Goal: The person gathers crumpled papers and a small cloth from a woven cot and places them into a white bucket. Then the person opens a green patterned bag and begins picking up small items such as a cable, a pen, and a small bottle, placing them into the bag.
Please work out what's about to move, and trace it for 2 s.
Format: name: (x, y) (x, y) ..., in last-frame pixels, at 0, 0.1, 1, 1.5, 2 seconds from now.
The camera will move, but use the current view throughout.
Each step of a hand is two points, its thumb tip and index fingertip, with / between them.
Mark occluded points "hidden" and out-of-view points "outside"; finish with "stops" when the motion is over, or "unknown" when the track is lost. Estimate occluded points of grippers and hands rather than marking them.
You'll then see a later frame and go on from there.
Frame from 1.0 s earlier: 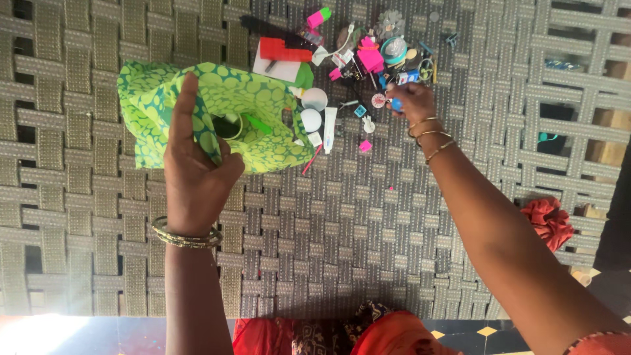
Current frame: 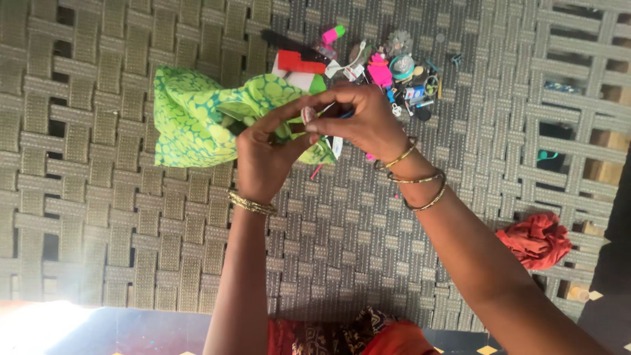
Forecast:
small round white container: (308, 116) (307, 116) (286, 115) (288, 113) (293, 108)
small round red lid: (311, 114) (309, 114) (305, 104) (296, 104) (295, 107)
small blue plastic item: (346, 114) (343, 112) (321, 121) (322, 109) (322, 111)
left hand: (315, 139)/(303, 98) (312, 135)/(302, 99) (277, 137)/(265, 105) (284, 132)/(267, 102) (289, 127)/(269, 96)
right hand: (313, 125)/(309, 104) (307, 126)/(304, 106) (303, 102)/(293, 97) (281, 121)/(281, 95) (283, 125)/(285, 105)

